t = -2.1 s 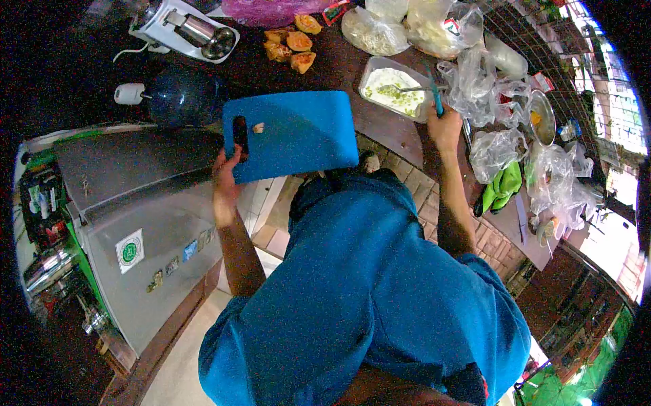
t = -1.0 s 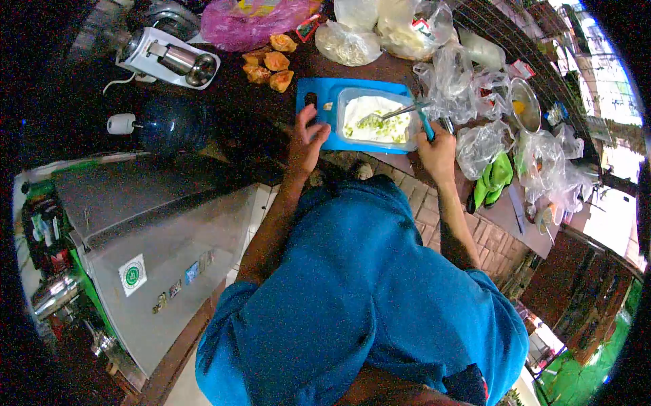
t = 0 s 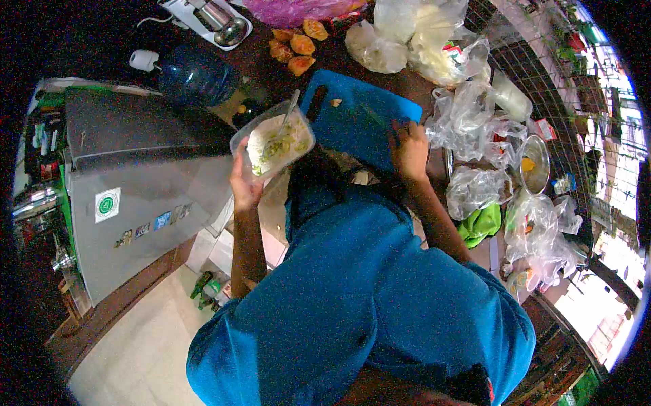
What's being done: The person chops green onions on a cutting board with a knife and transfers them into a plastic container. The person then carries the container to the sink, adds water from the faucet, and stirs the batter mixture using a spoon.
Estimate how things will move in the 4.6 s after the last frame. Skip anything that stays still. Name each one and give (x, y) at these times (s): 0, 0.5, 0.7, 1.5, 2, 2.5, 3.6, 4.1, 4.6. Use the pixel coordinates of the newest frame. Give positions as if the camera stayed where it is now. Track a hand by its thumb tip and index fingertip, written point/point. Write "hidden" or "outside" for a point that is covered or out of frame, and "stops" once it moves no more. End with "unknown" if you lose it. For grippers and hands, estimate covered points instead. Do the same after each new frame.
clear rectangular plastic container of batter: (274, 142) (231, 120) (233, 108) (391, 70) (438, 234) (454, 349) (462, 405) outside outside
metal spoon: (288, 112) (245, 100) (251, 89) (426, 65) (434, 252) (450, 352) outside outside outside
left hand: (240, 154)/(249, 137) (224, 125)/(240, 109) (229, 112)/(247, 98) (323, 84)/(336, 73) (408, 165)/(423, 161) (450, 296)/(455, 287) (466, 388)/(462, 385) (452, 404)/(447, 402) outside/(425, 405)
right hand: (395, 137)/(398, 126) (331, 102)/(334, 93) (332, 100)/(335, 95) (435, 86)/(444, 74) (425, 257)/(432, 256) (429, 350)/(432, 351) (439, 403)/(438, 403) outside outside

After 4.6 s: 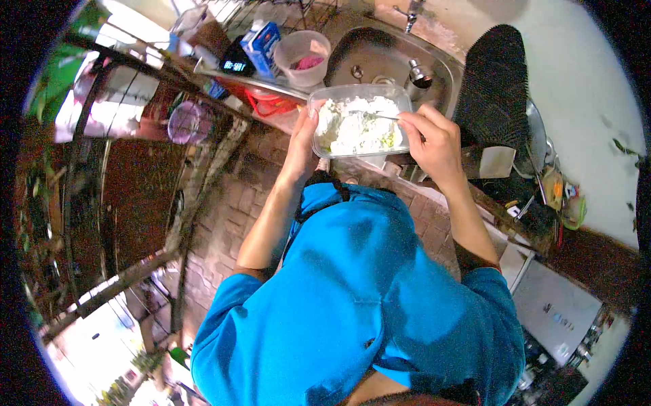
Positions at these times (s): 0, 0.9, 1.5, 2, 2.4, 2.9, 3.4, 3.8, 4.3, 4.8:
clear rectangular plastic container of batter: (361, 121) (401, 116) (401, 104) (400, 93) (401, 82) (400, 76) (400, 76) (400, 80) (384, 97) (381, 106)
metal spoon: (384, 117) (411, 121) (418, 120) (415, 112) (416, 96) (415, 89) (416, 89) (415, 93) (393, 107) (407, 106)
chrome faucet handle: (404, 12) (404, 12) (424, 51) (420, 40) (416, 36) (414, 33) (415, 33) (417, 35) (408, 18) (408, 18)
left hand: (313, 111)/(327, 102) (375, 104)/(378, 98) (377, 92)/(379, 88) (376, 79)/(378, 80) (377, 68)/(384, 70) (375, 59)/(386, 64) (377, 61)/(382, 61) (376, 65)/(382, 67) (362, 81)/(367, 81) (351, 87)/(359, 85)
right hand: (404, 121)/(403, 115) (441, 99)/(445, 88) (419, 64)/(414, 54) (415, 56)/(409, 46) (410, 52)/(405, 46) (409, 53)/(406, 48) (408, 50)/(406, 43) (411, 48)/(420, 35) (401, 116)/(413, 110) (429, 122)/(429, 121)

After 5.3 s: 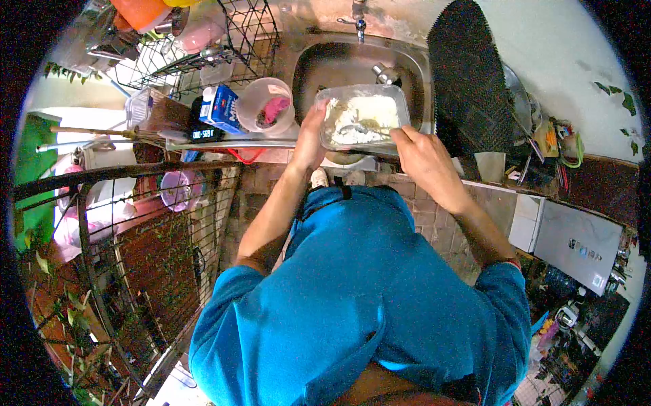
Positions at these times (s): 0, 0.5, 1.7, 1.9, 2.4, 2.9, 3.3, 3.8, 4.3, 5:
clear rectangular plastic container of batter: (363, 118) (368, 119) (368, 117) (370, 119) (362, 117) (361, 114) (359, 113) (359, 114) (355, 110) (352, 106)
metal spoon: (372, 131) (386, 111) (390, 119) (383, 102) (375, 132) (383, 107) (369, 121) (370, 99) (372, 109) (362, 119)
left hand: (320, 104)/(333, 98) (328, 104)/(340, 98) (317, 97)/(337, 95) (321, 96)/(345, 95) (309, 100)/(333, 98) (308, 100)/(328, 96) (302, 98)/(324, 94) (303, 97)/(325, 93) (299, 95)/(323, 93) (295, 94)/(317, 90)
right hand: (403, 143)/(399, 136) (410, 126)/(404, 116) (421, 137)/(412, 120) (416, 121)/(404, 106) (415, 138)/(400, 127) (416, 123)/(410, 113) (399, 133)/(398, 128) (398, 114)/(394, 106) (407, 125)/(399, 117) (399, 132)/(390, 121)

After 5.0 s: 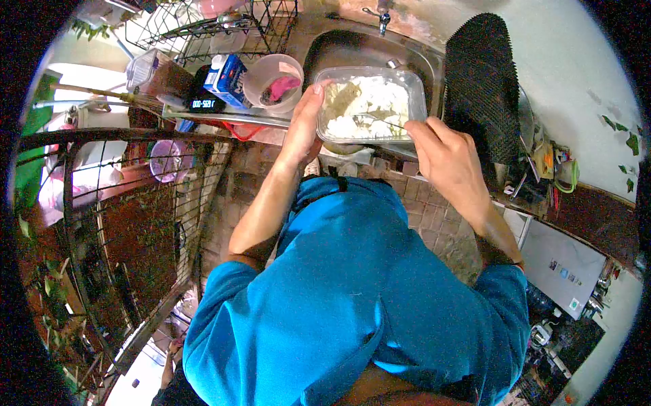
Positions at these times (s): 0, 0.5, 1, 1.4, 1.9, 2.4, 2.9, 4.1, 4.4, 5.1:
clear rectangular plastic container of batter: (370, 106) (372, 103) (372, 103) (372, 106) (369, 107) (369, 103) (365, 96) (351, 90) (351, 94) (348, 87)
metal spoon: (381, 121) (408, 93) (367, 108) (372, 93) (388, 116) (393, 102) (403, 89) (393, 91) (380, 103) (367, 90)
left hand: (316, 84)/(337, 83) (317, 85)/(338, 82) (318, 79)/(340, 81) (322, 76)/(347, 80) (313, 78)/(338, 81) (310, 77)/(336, 78) (307, 76)/(331, 77) (305, 79)/(320, 73) (310, 80)/(322, 80) (309, 81)/(326, 78)
right hand: (416, 140)/(409, 128) (436, 114)/(434, 105) (401, 128)/(387, 112) (405, 114)/(387, 99) (429, 118)/(404, 108) (434, 109)/(417, 96) (431, 105)/(426, 89) (424, 97)/(416, 89) (404, 101)/(400, 100) (382, 91)/(388, 92)

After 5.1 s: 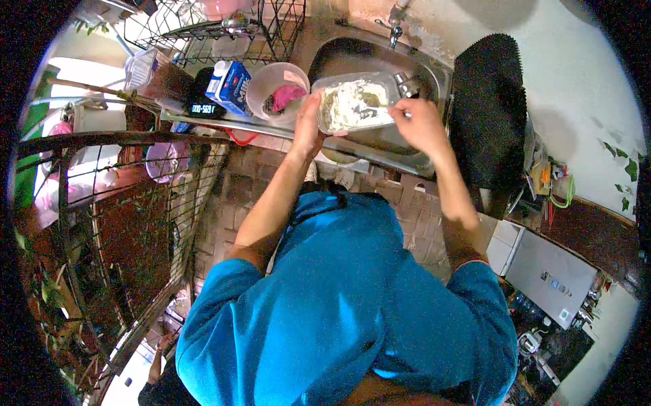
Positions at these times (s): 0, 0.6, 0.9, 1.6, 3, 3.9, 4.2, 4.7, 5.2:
clear rectangular plastic container of batter: (355, 103) (360, 93) (362, 88) (378, 73) (378, 75) (369, 115) (369, 117) (373, 121) (374, 123)
metal spoon: (375, 108) (386, 111) (388, 105) (399, 88) (391, 82) (379, 120) (396, 122) (400, 127) (396, 135)
left hand: (317, 95)/(333, 91) (323, 90)/(334, 86) (331, 80)/(339, 79) (346, 64)/(354, 65) (349, 64)/(359, 65) (332, 102)/(347, 101) (325, 104)/(342, 101) (327, 107)/(346, 105) (330, 107)/(349, 105)
right hand: (391, 110)/(396, 111) (409, 70)/(414, 54) (393, 40)/(387, 24) (387, 49)/(378, 39) (396, 59)/(402, 47) (400, 128)/(399, 128) (419, 131)/(414, 125) (428, 142)/(424, 136) (428, 150)/(418, 137)

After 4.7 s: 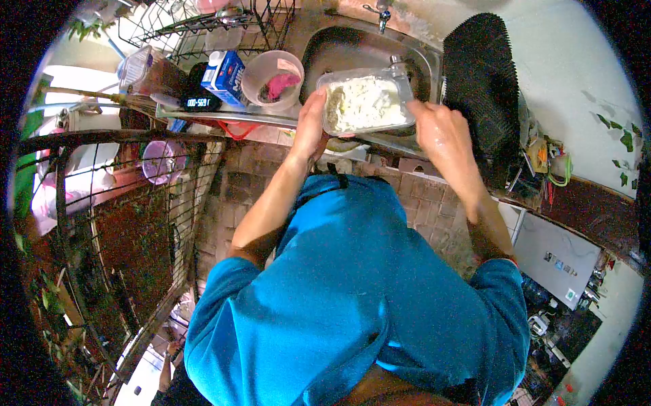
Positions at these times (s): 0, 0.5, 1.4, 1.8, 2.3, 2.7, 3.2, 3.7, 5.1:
metal spoon: (394, 104) (390, 112) (388, 108) (376, 103) (394, 87) (373, 116) (376, 87) (391, 83) (380, 113)
left hand: (319, 88)/(338, 87) (323, 88)/(341, 87) (322, 90)/(341, 88) (319, 86)/(340, 86) (321, 84)/(343, 82) (317, 81)/(342, 81) (323, 76)/(346, 76) (325, 76)/(347, 76) (319, 79)/(343, 78)
right hand: (422, 117)/(418, 111) (423, 124)/(412, 112) (416, 122)/(407, 110) (400, 116)/(387, 104) (423, 108)/(411, 89) (408, 133)/(392, 116) (405, 101)/(388, 86) (418, 102)/(404, 86) (418, 122)/(397, 109)

